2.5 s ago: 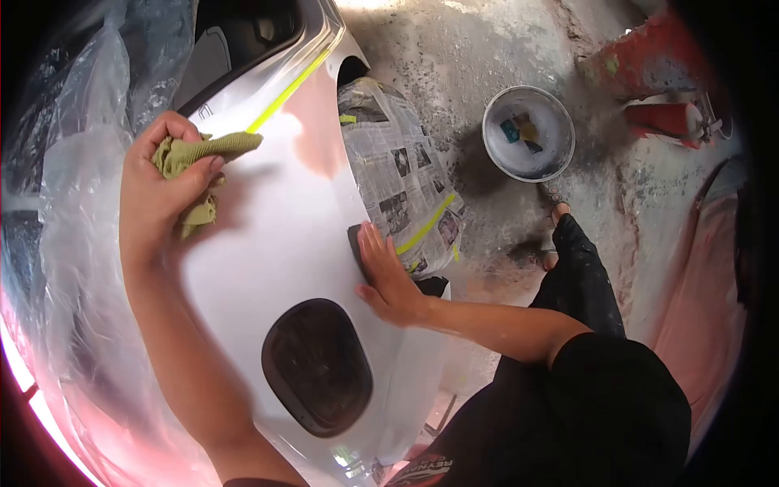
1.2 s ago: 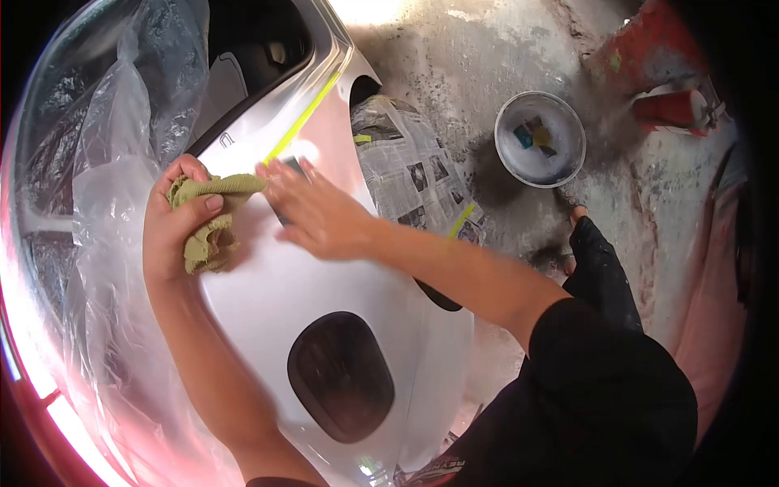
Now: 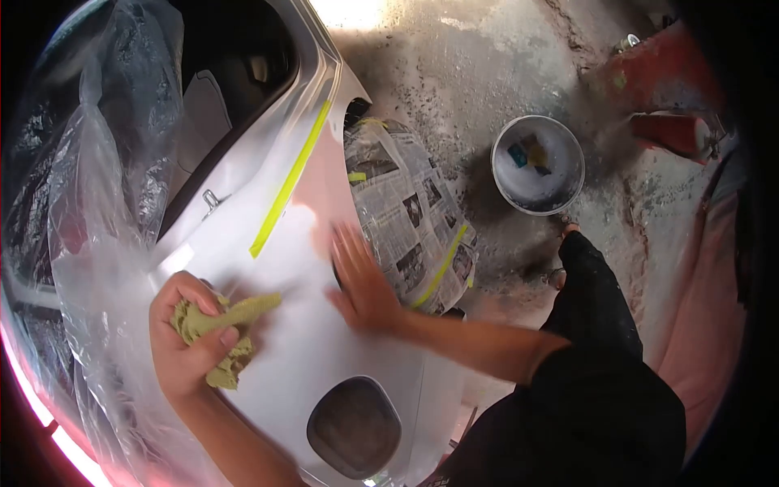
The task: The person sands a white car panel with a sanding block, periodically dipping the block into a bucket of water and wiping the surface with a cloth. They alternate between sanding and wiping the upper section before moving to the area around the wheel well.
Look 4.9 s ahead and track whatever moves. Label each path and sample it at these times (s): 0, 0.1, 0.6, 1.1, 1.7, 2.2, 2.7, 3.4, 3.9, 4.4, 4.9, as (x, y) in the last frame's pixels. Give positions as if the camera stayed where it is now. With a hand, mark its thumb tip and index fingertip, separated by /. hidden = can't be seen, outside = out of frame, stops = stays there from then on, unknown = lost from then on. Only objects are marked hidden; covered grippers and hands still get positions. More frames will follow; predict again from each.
green cloth: (214, 331) (218, 331) (217, 332) (223, 339) (235, 338) (230, 342) (224, 326) (385, 298) (497, 432) (505, 433) (508, 446)
dark sanding block: (340, 264) (341, 256) hidden hidden hidden hidden hidden (682, 267) (691, 275) (694, 281) (687, 354)
left hand: (232, 331)/(203, 308) (235, 333)/(207, 311) (237, 340)/(216, 315) (238, 350)/(221, 326) (247, 353)/(225, 327) (248, 351)/(226, 327) (246, 332)/(230, 312) (393, 311)/(381, 290) (506, 424)/(498, 429) (511, 429)/(500, 423) (510, 440)/(514, 440)
right hand: (325, 291)/(333, 239) (324, 268)/(341, 220) (307, 150)/(323, 122) (323, 135)/(333, 118) (322, 123)/(329, 105) (330, 96)/(339, 94) (333, 144)/(340, 146) (695, 260)/(685, 243) (700, 270)/(693, 257) (703, 278)/(699, 256) (690, 352)/(694, 336)

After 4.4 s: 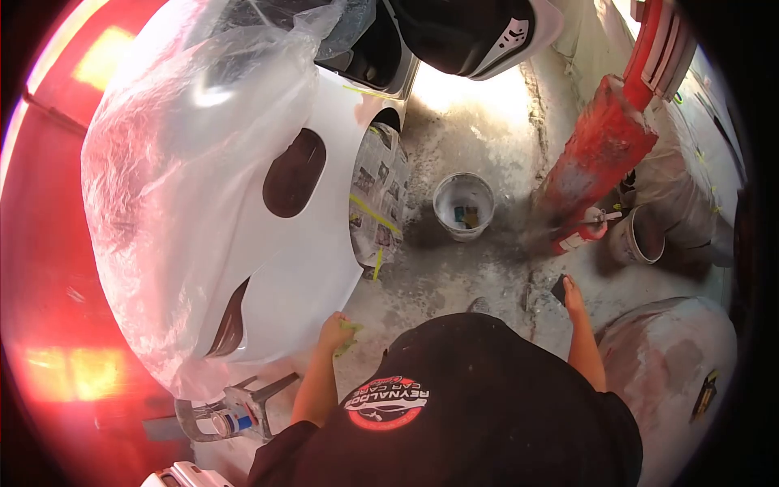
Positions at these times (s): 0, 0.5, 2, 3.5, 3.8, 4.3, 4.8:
green cloth: (346, 336) (329, 405) (355, 107) (328, 77) stops
dark sanding block: (560, 290) (556, 385) hidden (347, 102) (349, 103) (351, 114) (352, 135)
left hand: (353, 332)/(346, 322) (336, 396)/(339, 402) (361, 110)/(352, 107) (332, 85)/(329, 78) stops
right hand: (566, 277)/(567, 275) (559, 374)/(565, 369) (349, 120)/(358, 103) (336, 114)/(347, 93) (336, 116)/(348, 95) (339, 127)/(352, 107) (340, 151)/(351, 129)

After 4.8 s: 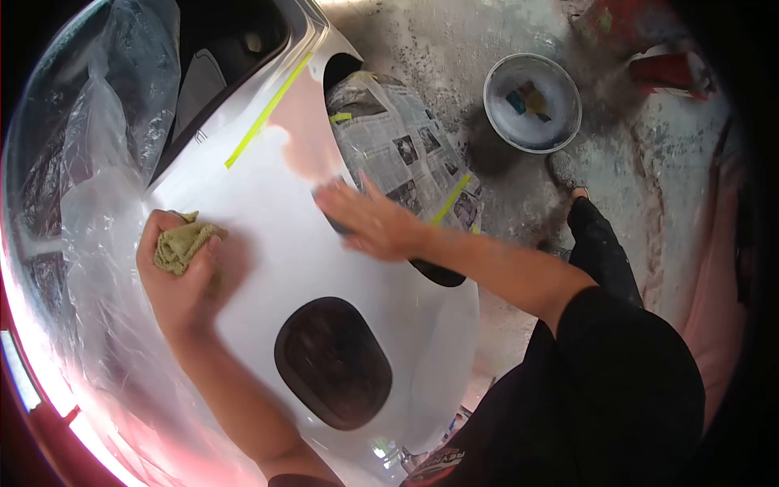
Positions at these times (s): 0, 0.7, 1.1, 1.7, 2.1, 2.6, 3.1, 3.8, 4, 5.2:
green cloth: (185, 245) (182, 244) (183, 244) (185, 241) (185, 243) (183, 242) (181, 244) (166, 252) (161, 254) (145, 257)
dark sanding block: (333, 209) (339, 194) (371, 247) (366, 252) (343, 240) (343, 261) (290, 222) (244, 183) (257, 195) (293, 226)
left hand: (214, 241)/(190, 242) (209, 237)/(186, 239) (210, 237)/(186, 236) (207, 235)/(186, 231) (211, 235)/(190, 233) (207, 236)/(186, 230) (209, 240)/(186, 235) (186, 240)/(164, 238) (188, 246)/(165, 240) (136, 252)/(120, 229)
right hand: (347, 253)/(322, 206) (343, 240)/(344, 192) (373, 274)/(366, 233) (375, 278)/(358, 238) (356, 267)/(332, 226) (350, 289)/(324, 254) (311, 272)/(283, 234) (264, 229)/(237, 187) (269, 233)/(244, 190) (302, 260)/(272, 213)

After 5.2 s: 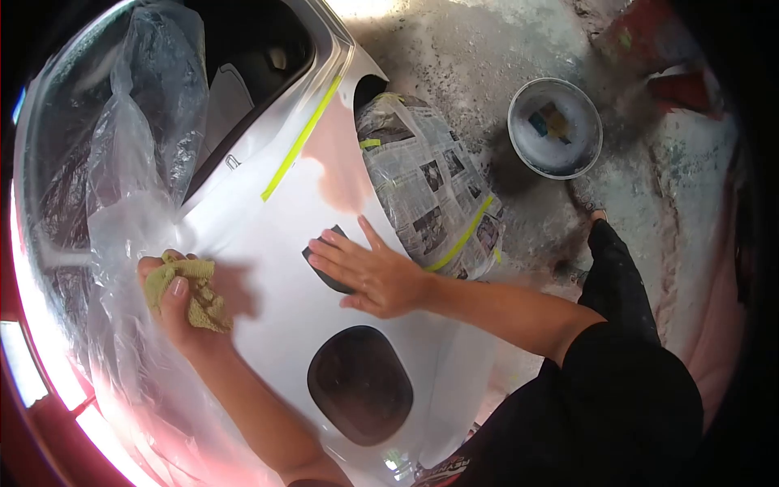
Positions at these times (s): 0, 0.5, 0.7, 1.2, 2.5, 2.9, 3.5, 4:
green cloth: (186, 290) (195, 284) (192, 281) (196, 283) hidden hidden (196, 290) (203, 289)
dark sanding block: (329, 259) (312, 122) (313, 174) (320, 110) (341, 83) (350, 75) (365, 184) (358, 165)
left hand: (177, 286)/(158, 261) (197, 282)/(177, 270) (196, 273)/(177, 269) (202, 275)/(179, 274) (204, 307)/(196, 306) (203, 300)/(180, 278) (203, 283)/(179, 281) (241, 271)/(207, 276)
right hand: (336, 291)/(308, 247) (319, 165)/(313, 125) (316, 214)/(310, 161) (320, 127)/(327, 98) (339, 93)/(345, 79) (345, 76)/(354, 71) (352, 191)/(365, 157) (352, 193)/(369, 160)

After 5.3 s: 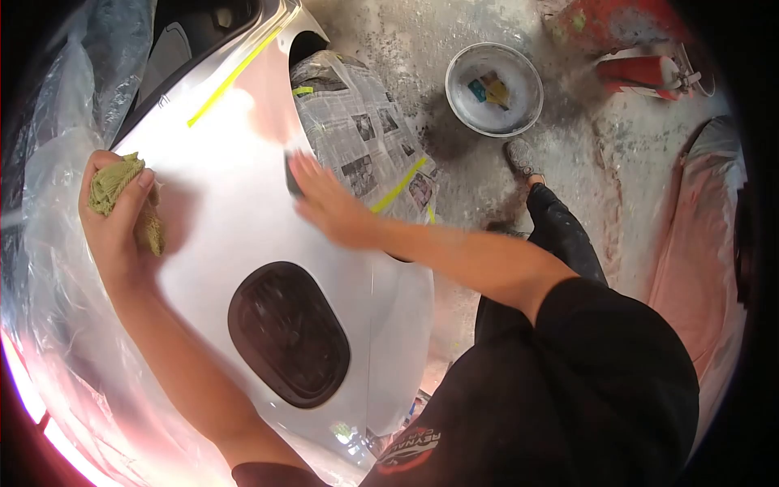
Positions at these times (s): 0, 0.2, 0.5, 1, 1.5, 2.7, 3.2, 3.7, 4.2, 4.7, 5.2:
green cloth: (123, 192) (120, 189) (119, 190) (164, 151) (442, 310) (496, 200) (465, 135) (454, 123) (452, 120) (430, 129) (409, 137)
dark sanding block: (295, 174) (316, 195) (292, 72) (470, 81) (613, 136) (515, 107) (471, 108) hidden hidden hidden hidden
white bucket: (494, 90) (494, 90) (494, 90) (494, 90) (494, 90) (494, 90) (494, 90) (490, 90) (490, 90) (455, 103) (444, 106)
left hand: (147, 173)/(129, 174) (148, 174)/(128, 177) (148, 177)/(126, 181) (187, 134)/(168, 152) (460, 304)/(439, 292) (502, 187)/(494, 185) (472, 119)/(462, 133) (456, 110)/(451, 113) (457, 110)/(449, 111) (419, 124)/(414, 126) (411, 127)/(407, 131)
right hand: (298, 211)/(295, 163) (310, 226)/(313, 177) (283, 60)/(290, 49) (640, 148)/(638, 153) (616, 119)/(612, 117) (519, 103)/(516, 96) (490, 111)/(474, 105) (490, 108)/(481, 95) (479, 103)/(472, 97) (418, 81)/(418, 76) (323, 46)/(323, 32)

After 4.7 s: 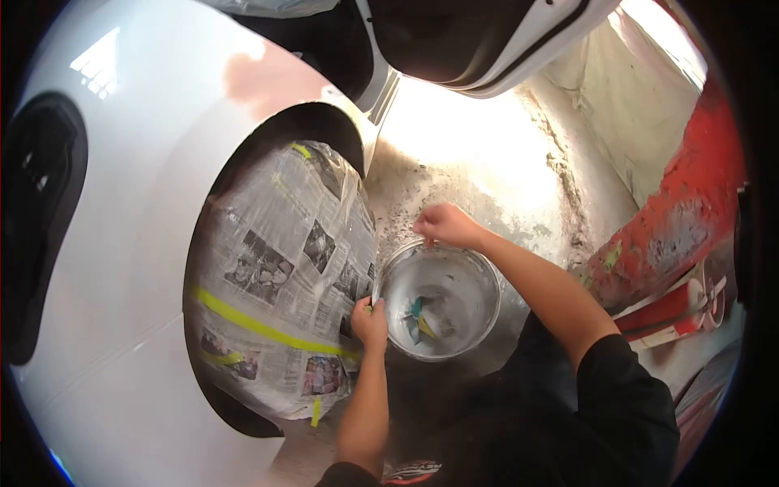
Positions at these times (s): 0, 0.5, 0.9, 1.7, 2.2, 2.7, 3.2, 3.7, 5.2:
green cloth: (388, 312) (359, 308) (359, 308) (360, 308) (364, 307) (400, 313) (379, 284) (393, 288) hidden
white bucket: (436, 301) (421, 299) (423, 295) (425, 295) (427, 293) (459, 304) (444, 286) (434, 285) (426, 311)
yellow sandpaper sheet: (426, 328) (426, 328) (426, 328) (426, 328) (426, 328) (433, 320) (439, 290) (433, 271) hidden
left hand: (381, 300)/(373, 300) (370, 299)/(362, 302) (369, 299)/(362, 303) (371, 299)/(364, 301) (372, 298)/(366, 298) (410, 302)/(403, 299) (390, 274)/(384, 277) (411, 282)/(408, 271) (434, 331)/(423, 312)
right hand: (415, 231)/(418, 230) (359, 139)/(370, 140) (365, 114)/(371, 124) (336, 149)/(348, 133) (445, 316)/(447, 311) (452, 328)/(449, 318) (442, 290)/(431, 286) (441, 268)/(431, 263) (411, 290)/(408, 291)

